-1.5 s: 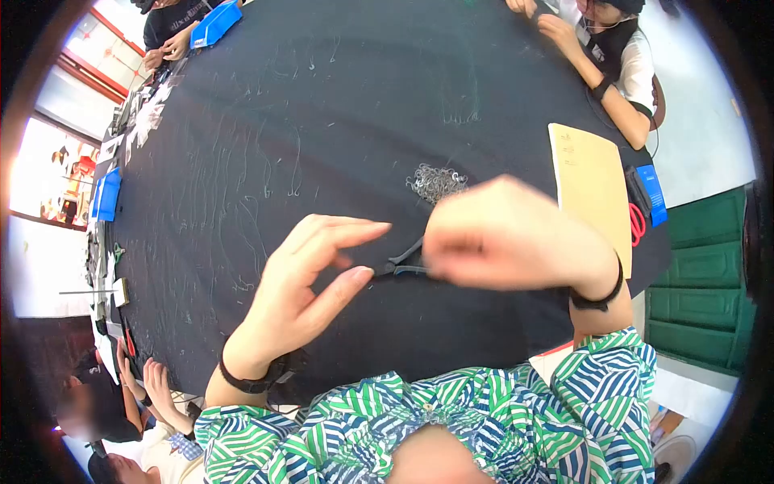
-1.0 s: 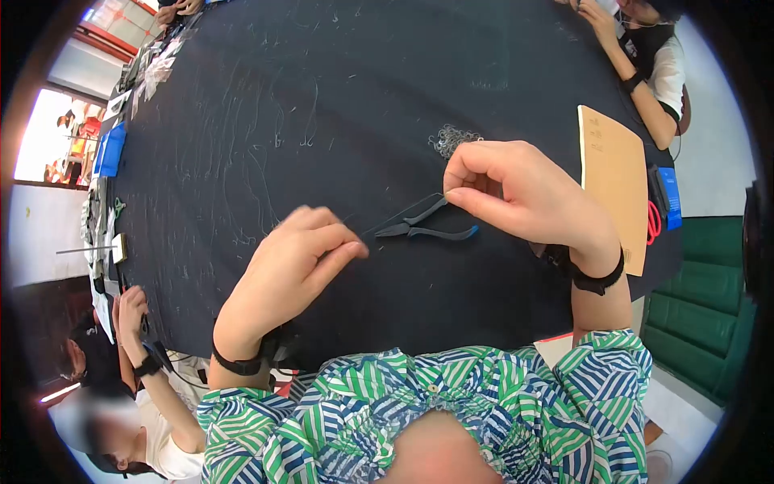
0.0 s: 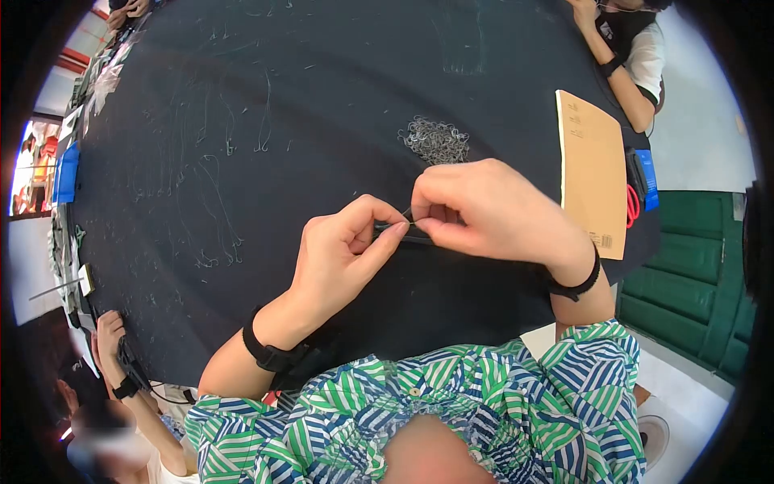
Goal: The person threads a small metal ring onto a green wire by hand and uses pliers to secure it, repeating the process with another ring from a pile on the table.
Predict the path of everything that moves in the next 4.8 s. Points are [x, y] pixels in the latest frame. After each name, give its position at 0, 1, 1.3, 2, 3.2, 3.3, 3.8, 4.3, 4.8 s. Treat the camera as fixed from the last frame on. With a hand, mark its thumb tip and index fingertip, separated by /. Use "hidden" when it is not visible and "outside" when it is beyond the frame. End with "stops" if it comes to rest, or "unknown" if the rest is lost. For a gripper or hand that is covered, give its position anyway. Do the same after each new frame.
thin green wire: [411, 223] [402, 213] [377, 181] [364, 132] [372, 150] [374, 153] [379, 157] [377, 159] [374, 161]
small metal ring: hidden hidden [445, 156] [382, 135] [376, 148] [378, 151] [382, 155] [380, 160] [377, 163]
left hand: [396, 228]/[389, 225] [389, 217]/[385, 215] [364, 187]/[365, 188] [347, 141]/[348, 151] [360, 153]/[366, 160] [359, 155]/[367, 160] [365, 158]/[383, 163] [359, 157]/[375, 171] [363, 159]/[376, 170]
right hand: [434, 220]/[436, 209] [475, 161]/[478, 159] [459, 159]/[461, 153] [403, 134]/[391, 126] [394, 153]/[403, 144] [397, 153]/[405, 141] [402, 162]/[405, 148] [404, 161]/[403, 150] [397, 169]/[399, 157]

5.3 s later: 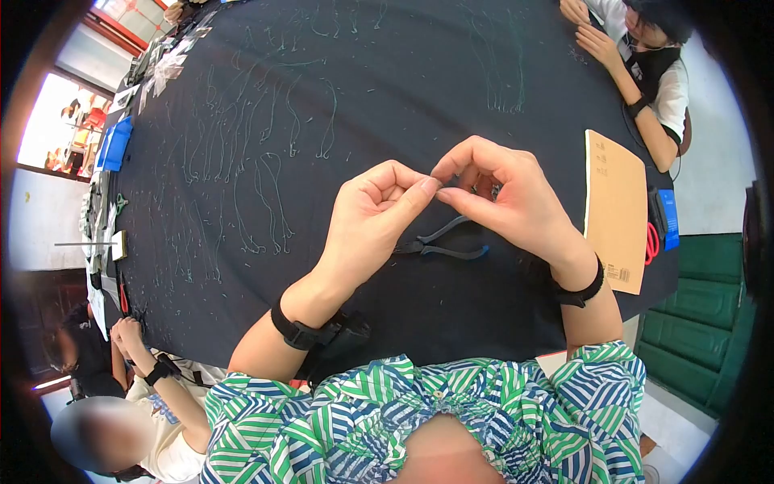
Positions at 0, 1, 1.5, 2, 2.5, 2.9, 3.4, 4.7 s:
thin green wire: [439, 183] [440, 187] [437, 187] [407, 212] [457, 153] [456, 126] [446, 176] [445, 188]
small metal ring: [438, 183] [440, 188] [432, 187] [396, 142] [397, 154] [407, 160] [439, 182] [443, 188]
left hand: [429, 182]/[431, 189] [429, 187]/[429, 190] [426, 188]/[423, 191] [384, 144]/[390, 147] [388, 154]/[392, 159] [399, 160]/[400, 166] [426, 184]/[426, 184] [433, 194]/[430, 192]
right hand: [450, 197]/[447, 177] [456, 193]/[458, 183] [461, 180]/[456, 163] [433, 219]/[440, 230] [570, 97]/[557, 104] [540, 103]/[525, 84] [484, 150]/[475, 143] [461, 193]/[463, 184]

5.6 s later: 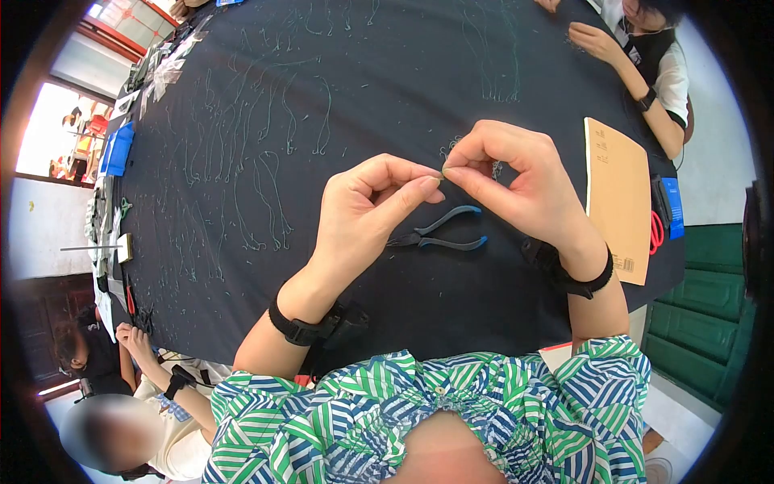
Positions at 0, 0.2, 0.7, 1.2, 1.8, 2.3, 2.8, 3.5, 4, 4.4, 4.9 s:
thin green wire: [441, 174] [441, 174] [441, 182] [425, 177] [429, 178] [428, 176] [409, 178] [429, 178] [413, 169] stops
small metal ring: [440, 177] [440, 177] [440, 182] [434, 180] [427, 177] [422, 176] [405, 161] [428, 184] [412, 156] [419, 172] [417, 171]
left hand: [428, 182]/[433, 175] [428, 183]/[433, 176] [430, 184]/[431, 181] [417, 175]/[412, 185] [421, 179]/[415, 187] [415, 179]/[412, 184] [397, 165]/[393, 169] [418, 190]/[406, 193] [405, 162]/[396, 167] [411, 182]/[401, 184] [407, 174]/[400, 176]
right hand: [459, 174]/[458, 169] [462, 176]/[461, 170] [463, 184]/[461, 175] [438, 196]/[445, 182] [449, 182]/[451, 172] [444, 168]/[435, 172] [419, 189]/[420, 189] [436, 168]/[435, 166] [425, 191]/[434, 188] [440, 166]/[441, 159] [424, 173]/[426, 179]

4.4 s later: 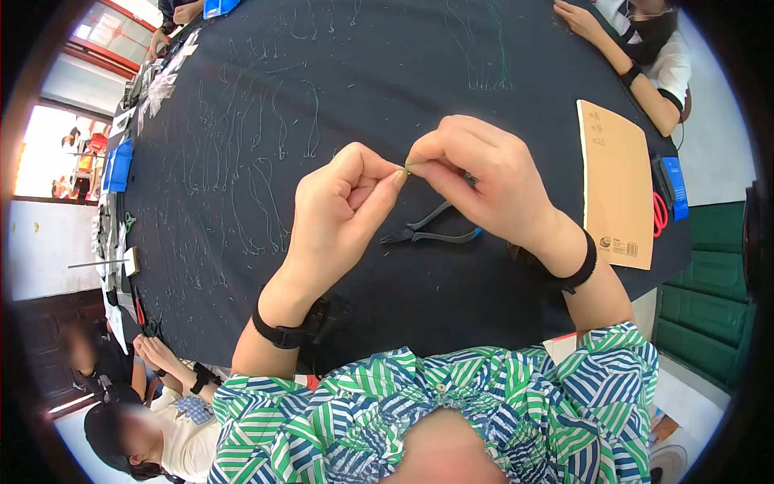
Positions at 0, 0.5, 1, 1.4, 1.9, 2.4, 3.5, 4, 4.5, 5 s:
small metal ring: [404, 171] [402, 170] [397, 168] [404, 171] [404, 176] [398, 162] [387, 151] [381, 149] [388, 152] [394, 155]
left hand: [396, 181]/[387, 184] [392, 174]/[385, 176] [390, 175]/[382, 175] [396, 178]/[387, 177] [395, 184]/[388, 181] [389, 171]/[384, 167] [368, 150]/[381, 153] [364, 151]/[377, 153] [370, 153]/[382, 155] [376, 155]/[389, 158]
right hand: [423, 163]/[422, 157] [409, 171]/[413, 177] [412, 185]/[418, 176] [414, 164]/[417, 168] [419, 171]/[417, 164] [412, 184]/[421, 187] [411, 178]/[418, 172] [409, 181]/[414, 159] [417, 176]/[418, 168] [415, 169]/[419, 162]

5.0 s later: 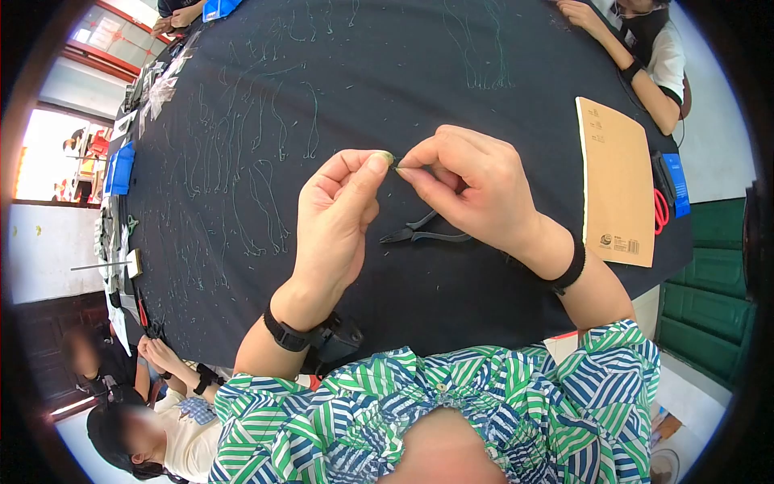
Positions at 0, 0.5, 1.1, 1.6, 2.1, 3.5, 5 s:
thin green wire: [394, 163] [395, 164] [397, 160] [385, 193] [398, 172] [407, 164] [396, 155]
small metal ring: [391, 157] [394, 159] [388, 154] [369, 141] [386, 148] [405, 165] [392, 155]
left hand: [373, 157]/[386, 160] [380, 161]/[389, 162] [374, 157]/[386, 157] [355, 145]/[367, 143] [368, 152]/[380, 151] [395, 171]/[390, 169] [382, 162]/[378, 161]
right hand: [411, 170]/[415, 164] [411, 170]/[415, 163] [414, 183]/[420, 176] [409, 186]/[423, 145] [410, 154]/[407, 155] [421, 157]/[420, 148] [406, 167]/[418, 176]

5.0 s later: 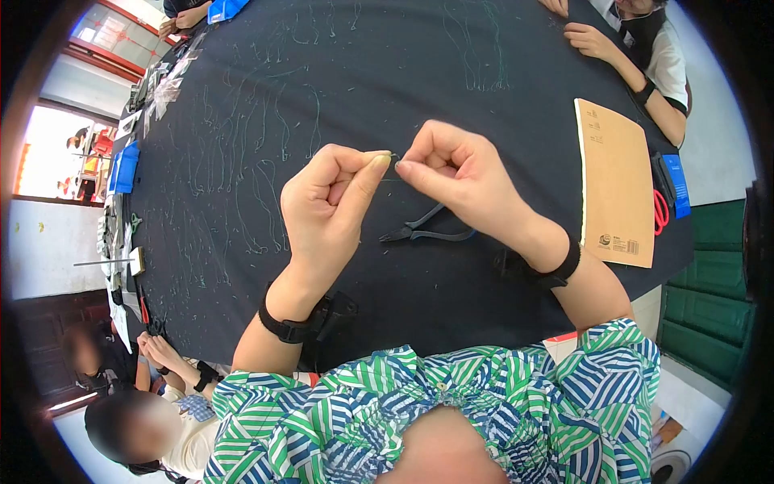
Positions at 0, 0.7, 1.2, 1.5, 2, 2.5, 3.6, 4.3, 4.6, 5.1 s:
thin green wire: [394, 156] [407, 165] [395, 156] [354, 130] [358, 147] [353, 143] [356, 146] [364, 86] [321, 135] [347, 172]
small metal ring: [391, 156] [408, 169] [393, 155] [352, 127] [356, 144] [351, 142] [355, 146] hidden hidden hidden
pliers with blue-tipped handles: [423, 229] [423, 229] [423, 229] [425, 229] [427, 229] [426, 213] [422, 159] [554, 73] [537, 88] [439, 232]
left hand: [380, 163]/[377, 162] [399, 176]/[390, 175] [382, 157]/[384, 152] [339, 129]/[348, 129] [344, 145]/[351, 150] [343, 145]/[346, 147] [349, 152]/[347, 156] [249, 160]/[254, 164] [237, 160]/[243, 162] [330, 157]/[333, 154]
right hand: [404, 168]/[416, 176] [417, 157]/[419, 148] [393, 195]/[401, 199] [396, 242]/[403, 238] [432, 231]/[434, 212] [432, 229]/[438, 212] [444, 194]/[456, 169] [554, 90]/[577, 87] [530, 112]/[552, 101] [458, 251]/[457, 231]

